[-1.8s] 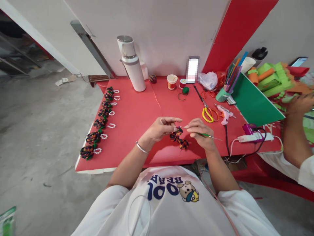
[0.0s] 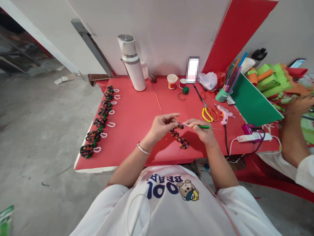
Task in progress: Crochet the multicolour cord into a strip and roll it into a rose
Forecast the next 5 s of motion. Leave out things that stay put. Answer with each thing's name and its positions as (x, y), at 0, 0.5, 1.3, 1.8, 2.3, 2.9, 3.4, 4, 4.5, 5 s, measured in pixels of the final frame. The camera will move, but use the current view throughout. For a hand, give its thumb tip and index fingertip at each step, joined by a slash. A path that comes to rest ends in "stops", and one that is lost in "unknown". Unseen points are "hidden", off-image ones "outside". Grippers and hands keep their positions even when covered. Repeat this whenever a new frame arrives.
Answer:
green-handled crochet hook: (202, 127) (196, 137) (202, 129) (193, 135) (200, 136) (204, 133) (193, 138) (203, 136) (202, 133) (201, 133)
left hand: (181, 125)/(180, 115) (181, 123)/(177, 113) (179, 128)/(181, 118) (184, 124)/(181, 114) (181, 126)/(180, 116) (180, 128)/(182, 120) (184, 125)/(182, 114) (179, 128)/(180, 119) (182, 130)/(185, 120) (184, 129)/(184, 119)
right hand: (193, 127)/(188, 127) (183, 132)/(180, 128) (192, 128)/(187, 130) (184, 129)/(182, 126) (187, 133)/(185, 129) (192, 135)/(188, 132) (184, 129)/(182, 125) (188, 135)/(185, 131) (192, 135)/(188, 132) (191, 130)/(187, 128)

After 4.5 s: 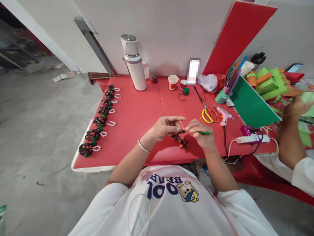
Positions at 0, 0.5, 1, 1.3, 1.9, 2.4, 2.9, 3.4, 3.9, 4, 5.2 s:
green-handled crochet hook: (203, 133) (201, 133) (200, 133) (203, 131) (200, 138) (201, 137) (197, 133) (193, 140) (205, 137) (206, 135) (200, 137)
left hand: (183, 130)/(186, 120) (185, 129)/(184, 119) (187, 129)/(185, 117) (184, 128)/(183, 120) (183, 125)/(179, 115) (181, 127)/(180, 118) (183, 128)/(183, 118) (183, 127)/(183, 119) (179, 129)/(181, 121) stops
right hand: (193, 135)/(189, 132) (192, 130)/(188, 128) (193, 131)/(190, 127) (195, 132)/(191, 130) (185, 134)/(182, 130) (186, 135)/(183, 131) (189, 130)/(185, 129) (184, 132)/(182, 128) (188, 136)/(185, 132) (190, 136)/(187, 132) (186, 135)/(183, 130)

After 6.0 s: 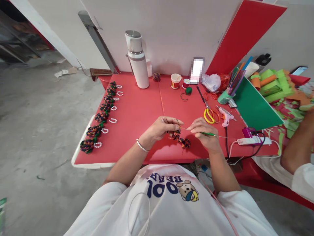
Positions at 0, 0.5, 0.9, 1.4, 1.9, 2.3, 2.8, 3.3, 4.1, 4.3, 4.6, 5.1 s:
green-handled crochet hook: (208, 134) (201, 136) (202, 135) (200, 137) (196, 132) (202, 124) (193, 138) (203, 133) (195, 141) (202, 136) (207, 136) (199, 137)
left hand: (182, 129)/(182, 124) (186, 130)/(186, 123) (185, 130)/(183, 112) (185, 129)/(176, 109) (184, 128)/(178, 112) (182, 126)/(178, 112) (183, 124)/(176, 111) (179, 127)/(179, 115) (185, 126)/(184, 116) (181, 127)/(182, 118) (180, 128)/(182, 120) (186, 128)/(186, 118)
right hand: (193, 136)/(190, 133) (190, 130)/(188, 128) (193, 131)/(189, 128) (191, 132)/(186, 130) (191, 129)/(186, 126) (194, 125)/(188, 126) (181, 132)/(179, 128) (190, 133)/(186, 132) (184, 130)/(184, 126) (188, 133)/(186, 129) (191, 136)/(189, 132) (188, 132)/(184, 129)

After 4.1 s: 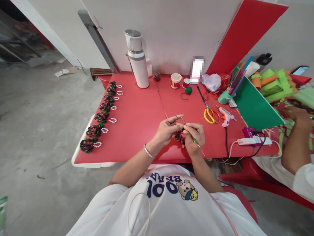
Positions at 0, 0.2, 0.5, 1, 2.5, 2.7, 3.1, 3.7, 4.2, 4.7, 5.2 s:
green-handled crochet hook: (195, 141) (202, 136) (207, 136) (199, 137) (204, 132) (197, 137) (201, 131) (199, 143) (206, 137) (200, 135) (198, 133)
right hand: (184, 130)/(184, 126) (188, 133)/(186, 129) (191, 136)/(189, 132) (187, 132)/(184, 129) (193, 134)/(187, 131) (185, 131)/(182, 128) (193, 130)/(188, 128) (184, 134)/(182, 130) (190, 137)/(187, 134) (190, 129)/(186, 128) (185, 129)/(182, 127)

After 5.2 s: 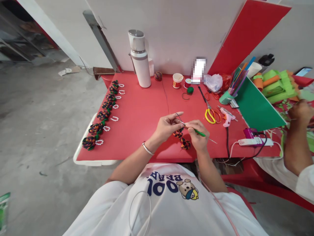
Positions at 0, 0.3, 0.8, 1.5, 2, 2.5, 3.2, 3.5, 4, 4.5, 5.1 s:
green-handled crochet hook: (199, 132) (193, 140) (204, 140) (209, 138) (209, 138) (211, 138) (195, 141) (200, 138) (209, 135) (198, 136) (206, 126)
left hand: (186, 125)/(184, 114) (186, 124)/(186, 114) (183, 127)/(185, 117) (182, 131)/(187, 122) (185, 129)/(187, 119) (184, 131)/(188, 120) (189, 128)/(187, 114) (185, 128)/(186, 119) (181, 130)/(184, 121) (187, 129)/(185, 115) (185, 131)/(187, 120)
right hand: (186, 128)/(183, 126) (183, 131)/(182, 127) (188, 137)/(186, 132) (193, 138)/(190, 135) (193, 136)/(191, 133) (195, 137)/(193, 134) (186, 132)/(185, 128) (187, 133)/(186, 129) (194, 135)/(191, 132) (187, 132)/(185, 129) (196, 129)/(192, 129)

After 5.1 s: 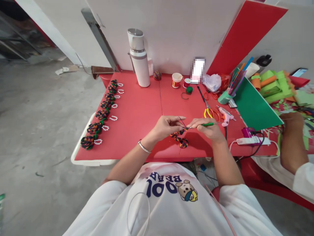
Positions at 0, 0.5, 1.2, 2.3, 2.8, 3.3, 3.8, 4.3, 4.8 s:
green-handled crochet hook: (206, 125) (194, 141) (200, 129) (206, 132) (208, 133) (205, 137) (197, 138) (203, 137) (210, 135)
left hand: (185, 130)/(186, 119) (186, 125)/(185, 116) (185, 125)/(188, 118) (184, 127)/(184, 120) (185, 126)/(187, 120) (189, 122)/(185, 110) (190, 124)/(181, 105) (188, 123)/(183, 108) (185, 123)/(183, 110)
right hand: (195, 128)/(191, 128) (183, 133)/(182, 130) (194, 126)/(189, 125) (190, 131)/(187, 129) (193, 132)/(190, 130) (194, 130)/(191, 127) (189, 129)/(187, 125) (190, 132)/(187, 128) (194, 133)/(191, 130)

